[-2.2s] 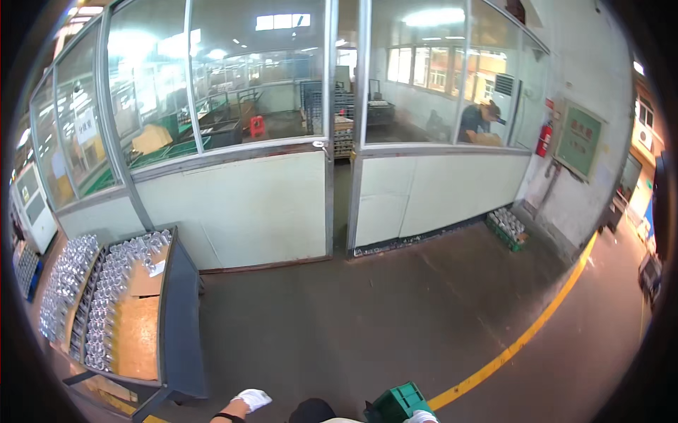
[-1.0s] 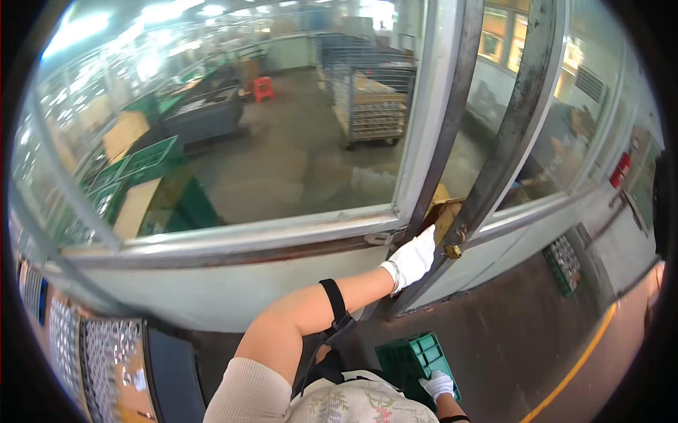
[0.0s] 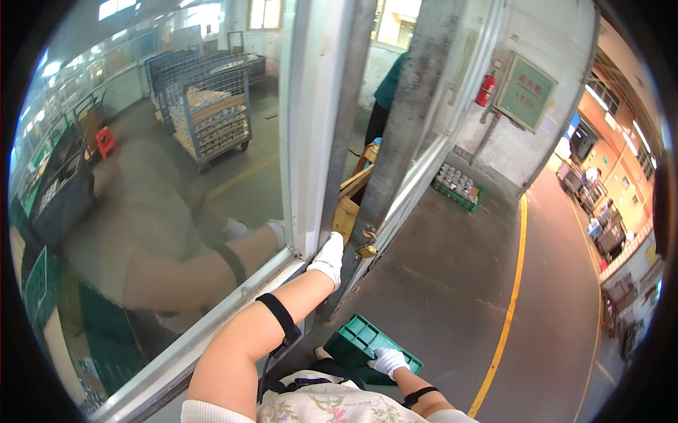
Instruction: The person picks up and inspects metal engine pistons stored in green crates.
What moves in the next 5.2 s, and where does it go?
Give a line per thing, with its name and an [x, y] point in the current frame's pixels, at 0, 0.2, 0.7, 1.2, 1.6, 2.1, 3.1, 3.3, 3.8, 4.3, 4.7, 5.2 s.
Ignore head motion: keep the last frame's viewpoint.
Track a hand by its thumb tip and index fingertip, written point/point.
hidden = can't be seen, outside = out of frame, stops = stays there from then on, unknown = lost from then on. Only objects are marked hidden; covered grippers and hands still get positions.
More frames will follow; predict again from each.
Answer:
green divided plastic crate: [369, 351] [368, 349] [345, 330] [299, 299] [255, 277] [238, 246] [219, 187] [213, 182] [214, 214] [239, 212] [262, 197] [273, 191]
metal-framed door with glass pane: [201, 323] [204, 324] [172, 342] [104, 386] [143, 356] [133, 328] hidden hidden [104, 306] [144, 364] [210, 377] hidden
left hand: [326, 266]/[324, 252] [324, 262]/[322, 251] [284, 288]/[277, 276] [247, 345]/[211, 332] [262, 330]/[239, 327] [248, 312]/[243, 316] [187, 187]/[185, 180] [195, 187]/[194, 180] [208, 200]/[210, 198] [227, 201]/[229, 196] [249, 192]/[246, 189] [261, 189]/[260, 188]
right hand: [368, 363]/[377, 356] [362, 361]/[372, 356] [336, 340]/[344, 335] [293, 309]/[301, 304] [257, 276]/[266, 271] [236, 237]/[249, 235] [214, 196]/[218, 194] [204, 195]/[207, 193] [225, 194]/[231, 201] outside outside [470, 357]/[455, 381]

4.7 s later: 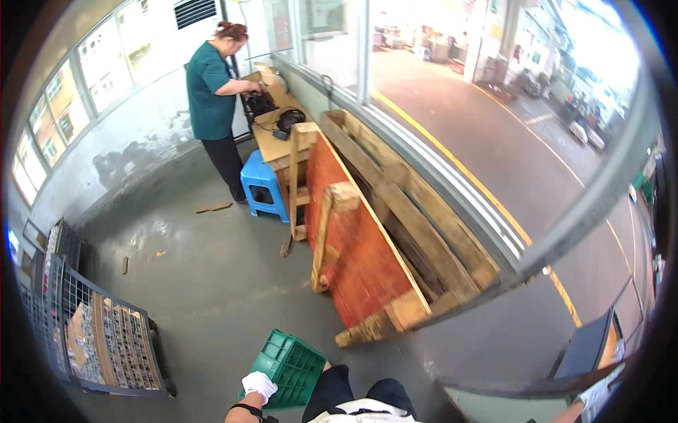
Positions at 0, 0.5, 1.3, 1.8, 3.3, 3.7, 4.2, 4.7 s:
green divided plastic crate: [286, 370] [280, 352] [287, 337] [299, 330] outside outside outside outside
left hand: [277, 386]/[265, 386] [275, 369]/[270, 367] [278, 351]/[272, 350] [269, 344]/[259, 341] outside outside outside outside
right hand: [613, 342]/[607, 358] [582, 245]/[587, 259] [563, 208]/[571, 214] unknown

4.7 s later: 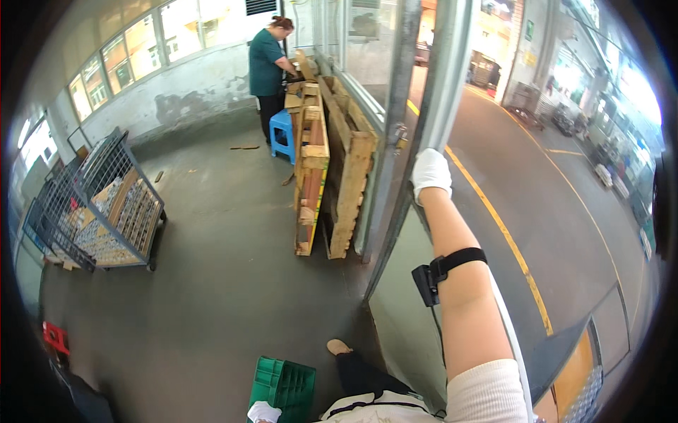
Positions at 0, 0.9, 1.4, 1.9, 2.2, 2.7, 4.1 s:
green divided plastic crate: [284, 391] [256, 381] [170, 403] hidden hidden hidden hidden
left hand: [279, 408]/[271, 409] [261, 390]/[263, 392] [176, 407]/[180, 413] unknown

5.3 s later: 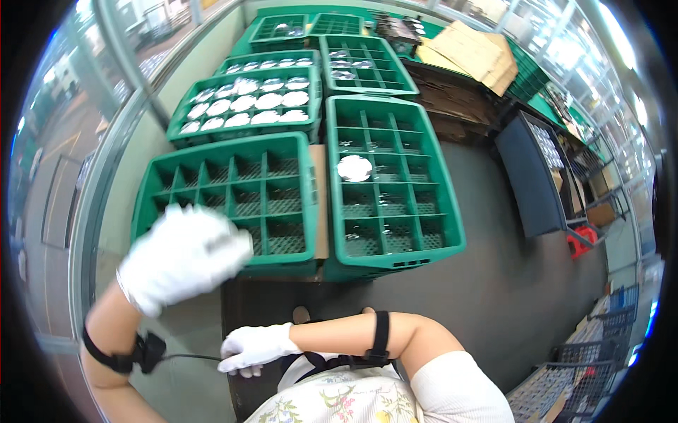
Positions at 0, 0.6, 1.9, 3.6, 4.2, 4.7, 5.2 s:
left hand: [237, 259]/[232, 251] [383, 370]/[376, 370] [485, 293]/[476, 299] [461, 121]/[466, 128] [450, 117]/[454, 120] [423, 112]/[418, 125] [404, 75]/[400, 78]
right hand: [223, 367]/[239, 372] [471, 391]/[463, 390] [535, 240]/[529, 246] [446, 92]/[449, 99] [448, 93]/[450, 99] [417, 81]/[413, 87] [374, 72]/[366, 78]

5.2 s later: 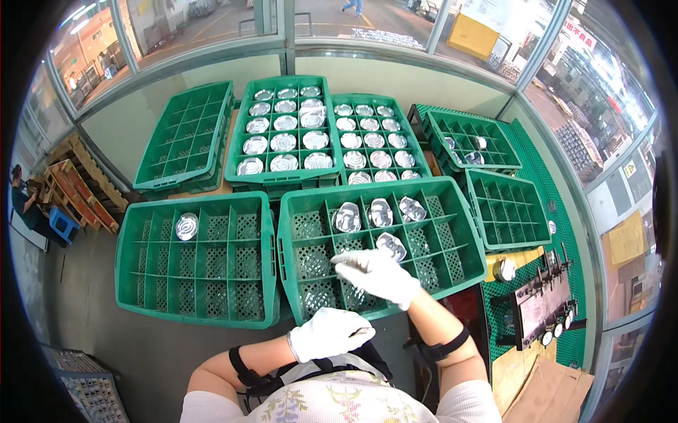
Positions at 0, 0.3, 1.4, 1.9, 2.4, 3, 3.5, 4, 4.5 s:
metal engine piston: [380, 213] [380, 213] [386, 205] [418, 223] [421, 236] [403, 220] [379, 207] [378, 213] [378, 213]
left hand: [367, 335]/[364, 328] [377, 319]/[366, 318] [349, 314]/[348, 312] [350, 315]/[346, 318] [351, 315]/[347, 317] [353, 313]/[344, 318] [342, 314]/[339, 315] [233, 336]/[231, 335] [161, 344]/[159, 342]
right hand: [341, 272]/[338, 262] [344, 250]/[335, 245] [388, 204]/[386, 202] [435, 221]/[424, 209] [442, 243]/[439, 235] [410, 228]/[403, 221] [377, 213]/[375, 212] [301, 232]/[307, 227] [188, 234]/[203, 211]

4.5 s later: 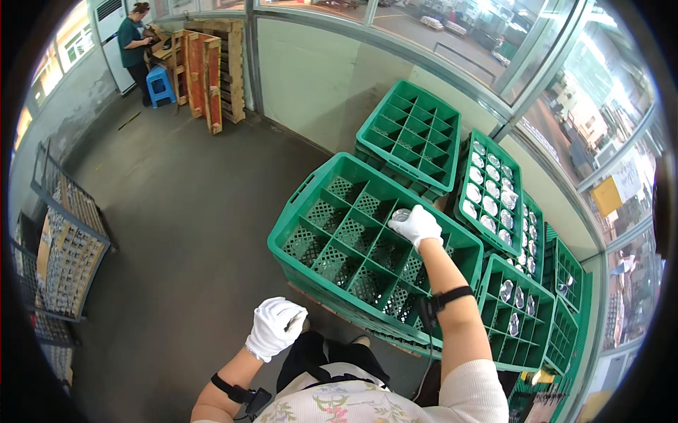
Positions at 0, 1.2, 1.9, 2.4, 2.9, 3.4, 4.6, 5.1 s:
green divided plastic crate: [371, 249] [371, 249] [367, 252] [380, 253] [384, 246] [461, 277] [521, 317] [528, 313]
metal engine piston: [402, 219] [422, 219] [413, 224] [413, 224] [408, 208] [491, 242] [540, 294] [542, 293]
left hand: [301, 316]/[303, 314] [308, 247]/[312, 242] [274, 206]/[271, 198] [286, 201]/[283, 198] [272, 196]/[266, 188] [361, 244]/[357, 229] [497, 333]/[470, 319] [343, 288]/[338, 287]
right hand: [393, 226]/[414, 215] [416, 236]/[429, 218] [420, 236]/[428, 238] [430, 329]/[461, 316] [439, 328]/[467, 301] [513, 337]/[527, 325] [558, 345]/[564, 344] [451, 331]/[457, 312]

